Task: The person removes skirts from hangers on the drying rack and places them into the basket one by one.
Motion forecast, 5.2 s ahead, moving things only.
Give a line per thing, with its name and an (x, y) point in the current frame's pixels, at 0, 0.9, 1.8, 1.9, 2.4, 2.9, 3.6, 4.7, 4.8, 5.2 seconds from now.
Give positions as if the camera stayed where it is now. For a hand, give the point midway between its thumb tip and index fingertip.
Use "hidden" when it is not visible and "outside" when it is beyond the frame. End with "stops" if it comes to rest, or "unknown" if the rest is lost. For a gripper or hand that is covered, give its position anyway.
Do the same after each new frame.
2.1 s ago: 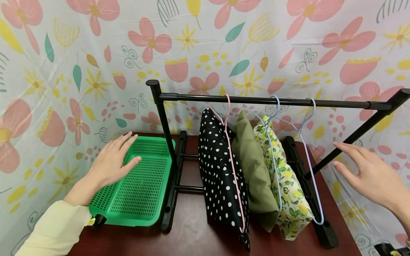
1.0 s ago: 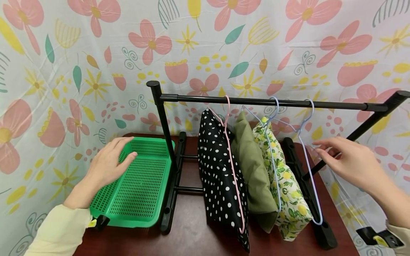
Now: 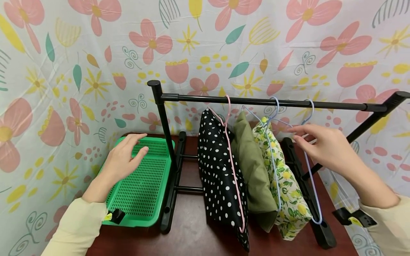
pink hanger: (231, 157) (231, 157) (231, 157) (231, 157) (231, 157) (231, 157) (231, 157) (236, 156) (237, 156) (240, 155)
left hand: (154, 142) (168, 142) (181, 148) (182, 149) (187, 153) (190, 154) (195, 157) (199, 162) stops
right hand: (298, 135) (273, 127) (251, 126) (248, 126) (236, 127) (228, 127) (229, 127) (229, 123) stops

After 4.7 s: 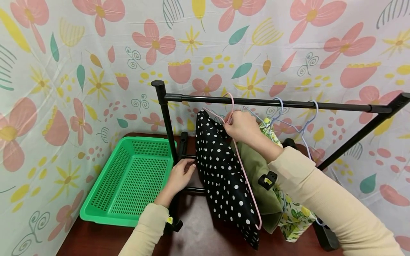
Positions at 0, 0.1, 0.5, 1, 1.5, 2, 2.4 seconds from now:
pink hanger: (240, 157) (240, 156) (243, 155) (246, 153) (247, 152) (250, 151) (253, 151)
right hand: (232, 124) (232, 123) (231, 121) (234, 121) (233, 118) (236, 115) (242, 116)

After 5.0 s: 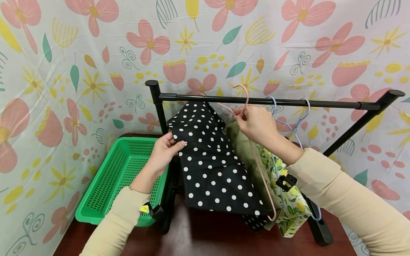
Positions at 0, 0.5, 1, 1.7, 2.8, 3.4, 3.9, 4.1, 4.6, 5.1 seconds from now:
black polka-dot skirt: (211, 164) (209, 161) (206, 161) (203, 159) (198, 160) (196, 160) (201, 161) (199, 161) stops
left hand: (191, 139) (186, 136) (179, 140) (170, 140) (155, 142) (155, 137) (160, 146) (159, 147) (151, 146) (139, 140)

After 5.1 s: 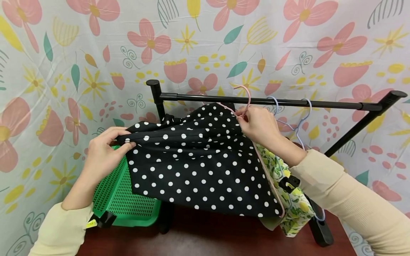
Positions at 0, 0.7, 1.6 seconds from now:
black polka-dot skirt: (197, 162) (193, 151) (167, 156)
pink hanger: (258, 153) (256, 153) (246, 152)
left hand: (139, 140) (125, 128) (105, 110)

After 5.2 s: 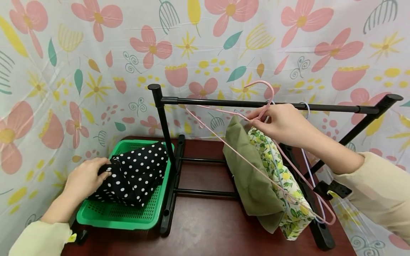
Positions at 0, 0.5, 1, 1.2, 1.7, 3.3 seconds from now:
pink hanger: (265, 144) (273, 143) (284, 143) (290, 142) (293, 141) (299, 112)
left hand: (117, 168) (128, 179) (146, 197) (151, 198) (156, 207) (156, 178)
right hand: (257, 123) (268, 127) (281, 128) (287, 129) (300, 128) (344, 107)

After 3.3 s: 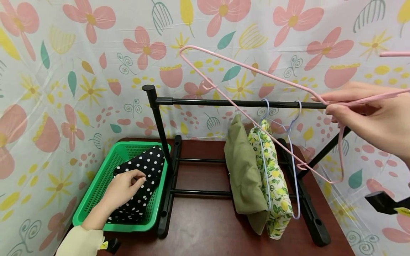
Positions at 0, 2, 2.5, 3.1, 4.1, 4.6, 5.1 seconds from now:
pink hanger: (291, 110) hidden hidden (352, 160) (341, 186) (335, 180) (330, 172)
left hand: (152, 179) (163, 165) (164, 165) (166, 166) (171, 166) (173, 167) (175, 166)

